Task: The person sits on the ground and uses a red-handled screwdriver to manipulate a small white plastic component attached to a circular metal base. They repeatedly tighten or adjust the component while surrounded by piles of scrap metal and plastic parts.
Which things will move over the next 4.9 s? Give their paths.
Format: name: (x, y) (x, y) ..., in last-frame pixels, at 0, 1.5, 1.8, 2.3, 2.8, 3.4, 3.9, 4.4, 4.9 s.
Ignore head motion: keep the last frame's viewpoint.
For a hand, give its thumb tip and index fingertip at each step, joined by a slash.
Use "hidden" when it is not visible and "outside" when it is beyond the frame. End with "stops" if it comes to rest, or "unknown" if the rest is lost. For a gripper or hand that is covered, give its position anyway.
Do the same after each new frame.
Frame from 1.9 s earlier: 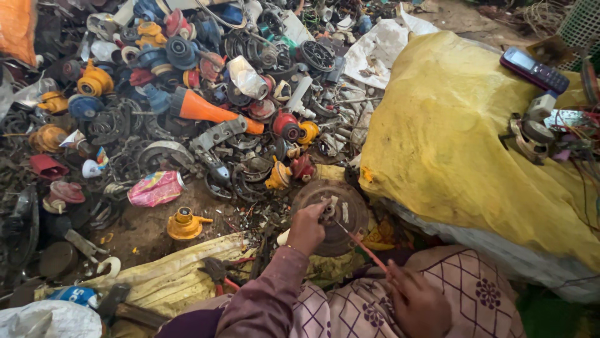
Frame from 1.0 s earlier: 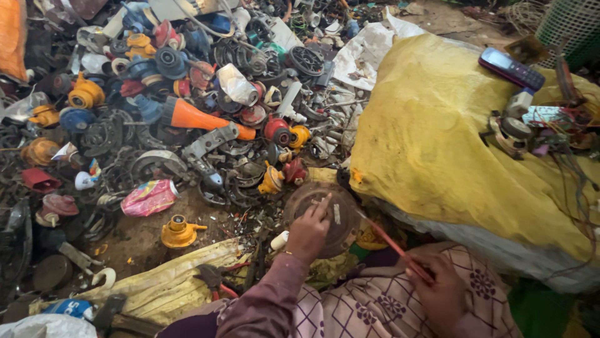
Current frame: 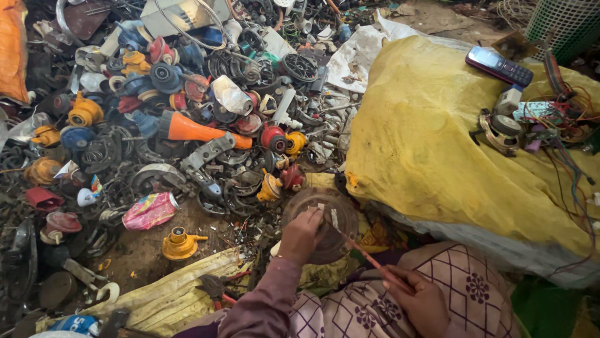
red-handled screwdriver: (373, 262) (370, 266) (370, 262) (371, 262) (372, 262) (370, 260) (368, 255) (365, 258) (397, 238)
left hand: (322, 230)/(322, 209) (311, 225)/(320, 212) (311, 225)/(320, 211) (313, 224)/(320, 210) (316, 223)/(323, 212) (317, 222)/(324, 210) (316, 222)/(324, 209) (310, 224)/(322, 209) (310, 235)/(324, 223)
right hand: (386, 283)/(389, 273) (390, 280)/(383, 275) (394, 277)/(385, 274) (394, 275)/(388, 272) (395, 277)/(390, 273) (395, 279)/(388, 273) (385, 279)/(388, 262) (390, 280)/(383, 266) (411, 272)/(415, 254)

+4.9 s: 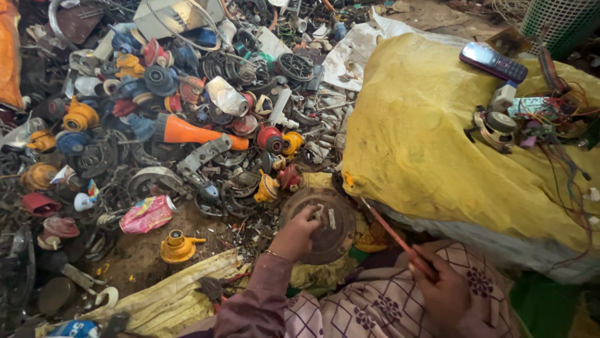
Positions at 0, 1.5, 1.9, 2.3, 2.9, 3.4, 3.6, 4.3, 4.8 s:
red-handled screwdriver: (396, 237) (387, 241) (389, 239) (395, 238) (382, 224) (383, 221) (378, 220) (374, 217) (374, 215)
metal bracket with wired white plastic cylinder: (317, 214) (317, 210) (319, 211) (319, 216) (334, 214) (341, 212) (340, 211) (346, 209) (347, 213)
left hand: (309, 235)/(322, 223) (322, 226)/(324, 216) (327, 221)/(318, 209) (307, 216)/(294, 208) (324, 219)/(329, 217) (330, 218)/(334, 218) (332, 216)/(336, 215) (339, 212)/(342, 211) (337, 213)/(343, 204)
right hand: (410, 270)/(414, 253) (404, 267)/(409, 248) (406, 265)/(411, 248) (419, 269)/(422, 250) (415, 235)/(416, 219) (405, 227)/(410, 214) (401, 224)/(406, 211) (393, 223)/(394, 206) (385, 216)/(398, 206)

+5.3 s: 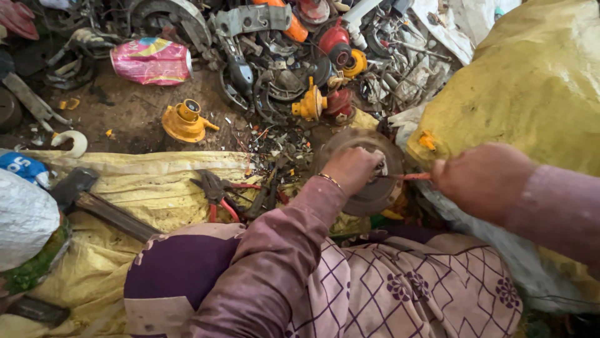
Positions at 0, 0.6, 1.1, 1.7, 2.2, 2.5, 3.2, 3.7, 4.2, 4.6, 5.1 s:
red-handled screwdriver: (420, 177) (412, 172) (411, 171) (406, 171) (417, 181) (387, 175) (402, 170) (412, 171) (423, 172) (395, 143) (362, 110)
metal bracket with wired white plastic cylinder: (378, 164) (372, 163) (371, 165) (369, 165) (368, 163) (366, 164) (364, 163) (379, 167) (383, 170) (383, 170) (376, 165)
rusty circular metal base: (360, 172) (360, 173) (360, 172) (362, 173) (360, 171) (358, 173) (360, 172) (375, 173) stops
left hand: (370, 164)/(376, 162) (361, 212)/(368, 144) (359, 214)/(368, 146) (356, 213)/(367, 145) (356, 212)/(366, 143) (353, 212)/(364, 144) (350, 211)/(367, 139) (387, 175)/(392, 168) (389, 177)/(387, 169) (391, 179)/(386, 169) (390, 145)/(391, 136)
right hand: (451, 180)/(456, 175) (438, 179)/(445, 176) (438, 172)/(436, 153) (426, 183)/(436, 178) (437, 199)/(442, 197) (415, 185)/(416, 170) (415, 179)/(415, 166) (412, 185)/(411, 163) (414, 181)/(422, 163) (409, 185)/(413, 155) (429, 152)/(436, 140)

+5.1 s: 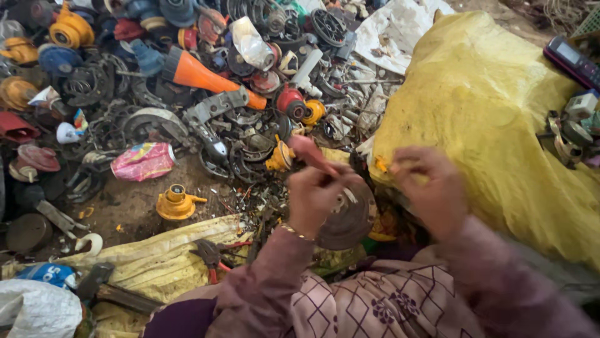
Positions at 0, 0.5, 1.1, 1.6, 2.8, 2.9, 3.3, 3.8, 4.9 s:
red-handled screwdriver: (314, 156) (278, 152) (410, 202) (447, 254) (461, 248) (462, 248) (457, 249) (459, 251) (416, 239)
metal bracket with wired white plastic cylinder: (341, 199) (336, 197) (336, 199) (336, 200) (341, 202) (340, 203) (341, 201) (342, 204) (353, 209)
left hand: (348, 179)/(347, 171) (324, 159)/(320, 151) (367, 215)/(361, 208) (323, 204)/(347, 188) (319, 205)/(337, 179) (321, 212)/(341, 182) (326, 228)/(326, 175) (350, 228)/(327, 208) (346, 208)/(360, 192)
right hand: (383, 176)/(387, 163) (351, 208)/(348, 201) (399, 217)/(405, 187) (463, 252)/(457, 254) (474, 246)/(468, 240) (475, 246)/(470, 240) (468, 250)/(461, 247) (472, 251)/(466, 243) (418, 238)/(418, 226)

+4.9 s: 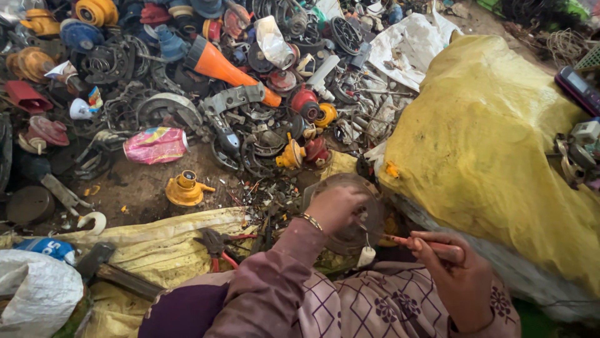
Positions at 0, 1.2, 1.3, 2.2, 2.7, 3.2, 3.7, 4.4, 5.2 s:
red-handled screwdriver: (420, 245) (404, 236) (403, 234) (400, 221) (399, 220) (387, 217) (381, 211) (363, 214) (369, 210)
metal bracket with wired white plastic cylinder: (358, 212) (353, 204) (353, 204) (358, 203) (359, 202) (355, 200) stops
left hand: (350, 211)/(365, 196) (345, 204)/(355, 189) (346, 204)/(356, 189) (348, 201)/(359, 189) (349, 203)/(360, 189) (348, 248)/(352, 175) (347, 246)/(350, 173) stops
right hand: (423, 244)/(423, 233) (403, 237)/(406, 227) (401, 234)/(403, 224) (394, 218)/(399, 211) (401, 224)/(398, 212) (391, 222)/(413, 217) (410, 221)/(411, 215) (392, 224)/(396, 218) (380, 217)/(382, 197)

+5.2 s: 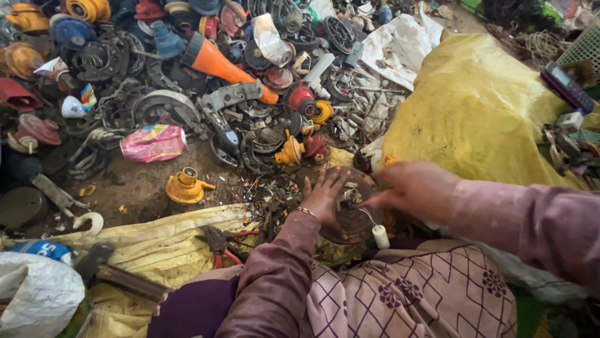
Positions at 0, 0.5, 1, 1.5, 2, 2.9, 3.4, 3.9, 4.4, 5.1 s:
red-handled screwdriver: (369, 202) (368, 202) (364, 198) (371, 192) (376, 198) (372, 201) (370, 204) (370, 203) (374, 196) (411, 207)
metal bracket with wired white plastic cylinder: (349, 195) (350, 194) (349, 196) (350, 195) (350, 195) (351, 195) (351, 195) (352, 194) (350, 195) (333, 199)
left hand: (342, 240)/(347, 171) (342, 240)/(348, 171) (341, 239)/(348, 172) (342, 240)/(349, 172) (343, 240)/(350, 171) (343, 240)/(350, 171) (343, 240)/(350, 171) (343, 240)/(350, 171) (342, 241)/(349, 171) (323, 194)/(319, 192)
right hand: (380, 208)/(381, 189) (375, 206)/(370, 187) (377, 200)/(376, 189) (377, 194)/(394, 187) (392, 199)/(409, 193) (386, 205)/(393, 202) (386, 209)/(371, 202) (388, 202)/(372, 192) (388, 197)/(392, 183) (448, 219)/(445, 213)

